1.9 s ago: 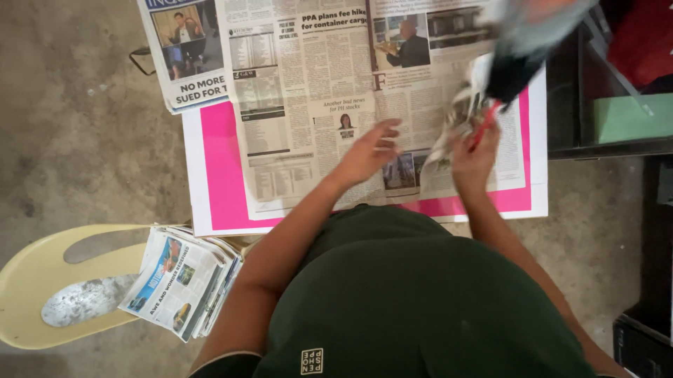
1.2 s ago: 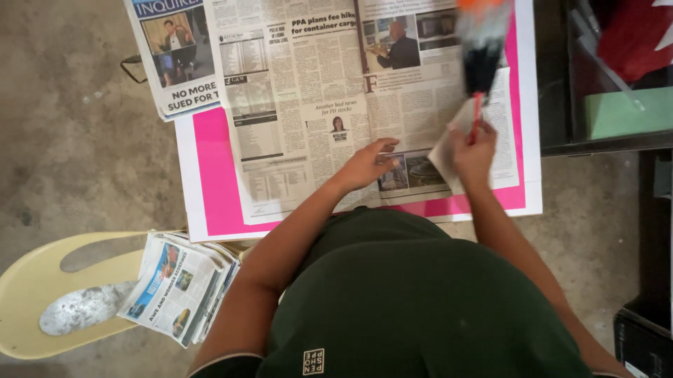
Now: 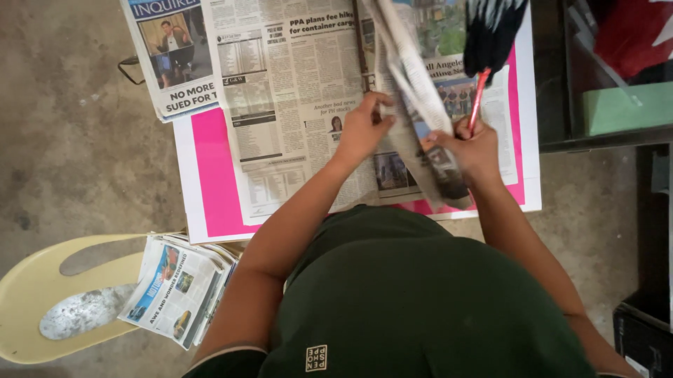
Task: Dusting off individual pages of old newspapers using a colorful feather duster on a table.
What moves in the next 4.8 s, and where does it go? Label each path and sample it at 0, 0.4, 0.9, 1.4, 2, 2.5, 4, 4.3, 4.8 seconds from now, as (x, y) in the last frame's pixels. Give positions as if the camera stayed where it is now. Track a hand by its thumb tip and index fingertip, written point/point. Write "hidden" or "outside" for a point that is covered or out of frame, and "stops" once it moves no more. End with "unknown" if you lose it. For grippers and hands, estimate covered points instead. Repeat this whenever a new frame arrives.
multicolored feather duster: (496, 16) (515, 26) (291, 128) (422, 57) (385, 140) (526, 75) (471, 37) (400, 46) (482, 34)
open newspaper: (366, 94) (382, 90) (376, 91) (373, 84) (369, 87) (371, 85) (366, 88) stops
left hand: (392, 119)/(388, 105) (278, 122)/(277, 115) (241, 134)/(230, 131) (241, 142)/(230, 137) (239, 143)/(227, 140) (241, 142)/(229, 138) (415, 172)/(405, 119) (387, 138)/(377, 110) (318, 151)/(311, 141)
right hand: (437, 134)/(463, 136) (508, 134)/(522, 134) (382, 172)/(362, 152) (447, 151)/(445, 132) (455, 203)/(451, 207) (498, 159)/(515, 149) (419, 143)/(438, 147) (411, 140)/(404, 130) (439, 130)/(448, 120)

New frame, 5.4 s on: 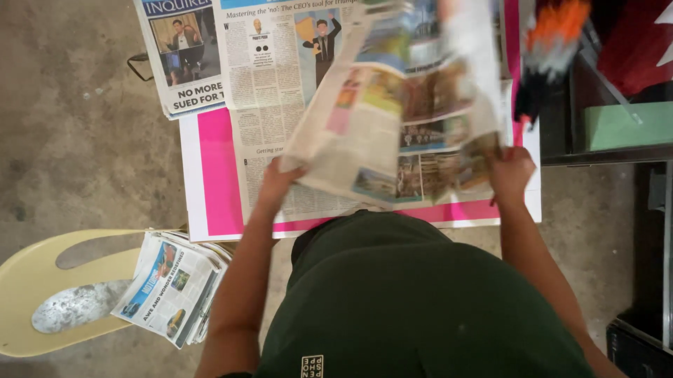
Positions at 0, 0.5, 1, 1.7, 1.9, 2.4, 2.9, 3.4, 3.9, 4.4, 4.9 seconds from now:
multicolored feather duster: (544, 61) (460, 59) (456, 57) (499, 27) (462, 44) (506, 90) (425, 138) (530, 76) (457, 34) (297, 98) (492, 24)
open newspaper: (384, 94) (374, 91) (372, 91) (372, 94) (370, 91) (368, 97) (368, 95) (370, 91) (370, 92) (373, 89) (368, 95)
left hand: (305, 168)/(295, 160) (248, 173)/(249, 166) (253, 182)/(243, 185) (252, 179)/(244, 186) (251, 175)/(242, 186) (250, 172)/(242, 184) (248, 168)/(243, 182) (250, 169)/(243, 182) (318, 136)/(300, 105) (282, 134)/(278, 128) (254, 154)/(247, 149)
right hand: (485, 151)/(501, 156) (449, 156)/(464, 145) (475, 145)/(476, 121) (495, 124)/(500, 96) (469, 162)/(473, 132) (501, 184)/(506, 170) (475, 207)/(474, 187) (475, 171)/(502, 167) (419, 162)/(432, 145) (372, 173)/(378, 167) (488, 122)/(491, 107)

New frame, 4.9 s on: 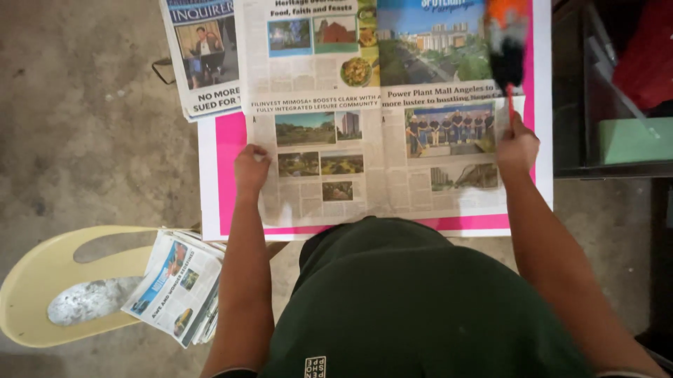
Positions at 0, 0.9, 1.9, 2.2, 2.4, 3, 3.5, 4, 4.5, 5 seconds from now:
multicolored feather duster: (506, 37) (357, 188) (523, 96) (502, 98) (504, 86) (519, 77) (528, 77) (523, 68) (382, 87) (343, 106)
open newspaper: (382, 103) (383, 101) (378, 100) (379, 94) (380, 88) (384, 88) (385, 89) (384, 88) (389, 99) (386, 98)
left hand: (268, 157)/(261, 152) (248, 154)/(253, 146) (254, 153)/(257, 146) (278, 160)/(257, 150) (281, 155)/(262, 144) (281, 151)/(267, 136) (282, 150)/(270, 135) (281, 151)/(269, 136) (375, 134)/(364, 102) (267, 141)/(265, 134)
right hand: (500, 133)/(504, 118) (449, 209)/(440, 217) (498, 186)/(515, 191) (462, 182)/(491, 183) (465, 176)/(493, 174) (472, 175)/(491, 168) (477, 173)/(499, 171) (477, 174)/(495, 160) (406, 176)/(406, 149) (408, 182)/(404, 169)

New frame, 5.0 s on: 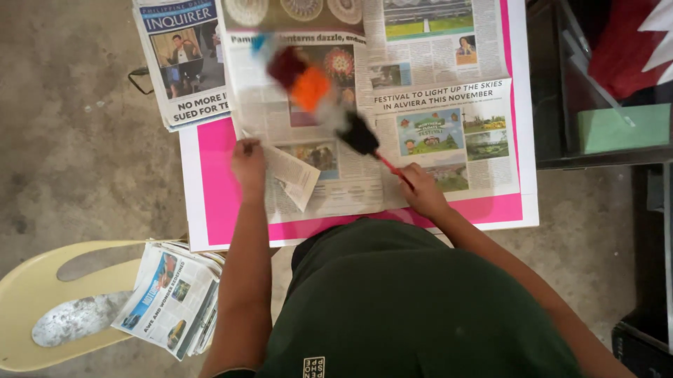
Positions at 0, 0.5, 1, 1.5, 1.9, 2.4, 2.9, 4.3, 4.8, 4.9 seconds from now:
multicolored feather duster: (331, 110) (492, 45) (344, 66) (333, 148) (525, 110) (487, 115) (517, 88) (294, 139) (471, 49) (373, 105)
left hand: (256, 147)/(254, 141) (262, 152)/(252, 148) (258, 158)/(253, 154) (246, 148)/(246, 156) (247, 147)/(249, 156) (246, 145)/(247, 152) (251, 145)/(234, 134) (250, 154)/(227, 143) (249, 158)/(233, 145) (250, 157)/(235, 143)
right hand: (399, 183)/(394, 171) (494, 141)/(497, 123) (414, 135)/(405, 128) (410, 198)/(405, 190) (516, 199)/(525, 181) (499, 204)/(502, 185) (467, 171)/(496, 177) (389, 179)/(368, 160) (472, 158)/(472, 148) (442, 183)/(443, 181)

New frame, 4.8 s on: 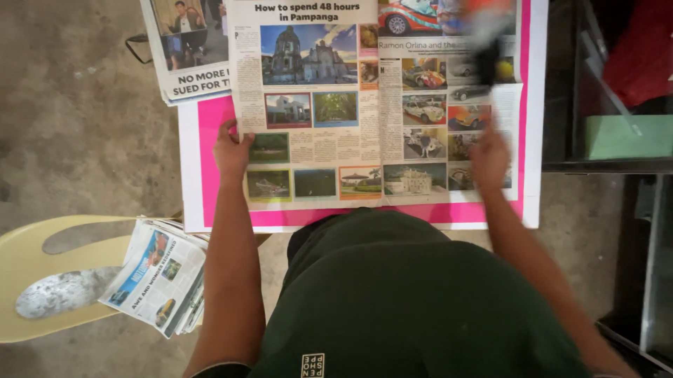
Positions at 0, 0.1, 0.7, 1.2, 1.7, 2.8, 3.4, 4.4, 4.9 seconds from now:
multicolored feather duster: (487, 31) (381, 87) (454, 96) (568, 104) (525, 73) (423, 38) (546, 45) (505, 25) (562, 42)
open newspaper: (380, 86) (382, 87) (379, 88) (378, 90) (380, 85) (352, 86) (382, 86) stops
left hand: (251, 136)/(234, 122) (251, 136)/(236, 120) (251, 139)/(236, 119) (247, 138)/(231, 119) (250, 132)/(234, 112) (373, 141)/(382, 98) (271, 141)/(261, 147) (253, 147)/(238, 151) (250, 152)/(237, 154)
right hand: (479, 146)/(481, 136) (447, 171)/(447, 169) (487, 191)/(485, 174) (540, 190)/(547, 176) (468, 167)/(490, 168) (408, 154)/(432, 115) (482, 161)/(498, 156) (462, 131)/(478, 105) (502, 149)/(521, 151)

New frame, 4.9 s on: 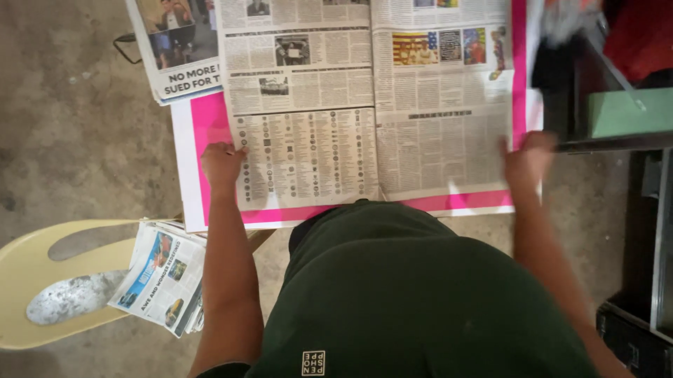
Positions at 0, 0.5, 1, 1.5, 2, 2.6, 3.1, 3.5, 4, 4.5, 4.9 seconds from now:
multicolored feather duster: (563, 26) (407, 88) (279, 97) (480, 8) (512, 76) (530, 81) (568, 38) (558, 17) (587, 40) (472, 8) (485, 13)
left hand: (246, 152)/(233, 156) (246, 150)/(237, 151) (248, 153)/(237, 154) (246, 156)/(237, 157) (245, 153)/(232, 158) (246, 152)/(235, 156) (278, 135)/(259, 114) (337, 136)/(334, 124) (340, 168)/(338, 151) (407, 148)/(410, 112) (284, 132)/(283, 121)
right hand: (502, 140)/(521, 142) (463, 160)/(464, 149) (383, 135)/(365, 116) (471, 119)/(467, 119) (497, 175)/(501, 152) (515, 173)/(523, 169) (504, 147)/(517, 145) (499, 137)/(512, 134) (512, 150)/(520, 152) (427, 156)/(448, 156) (455, 137)/(451, 142)

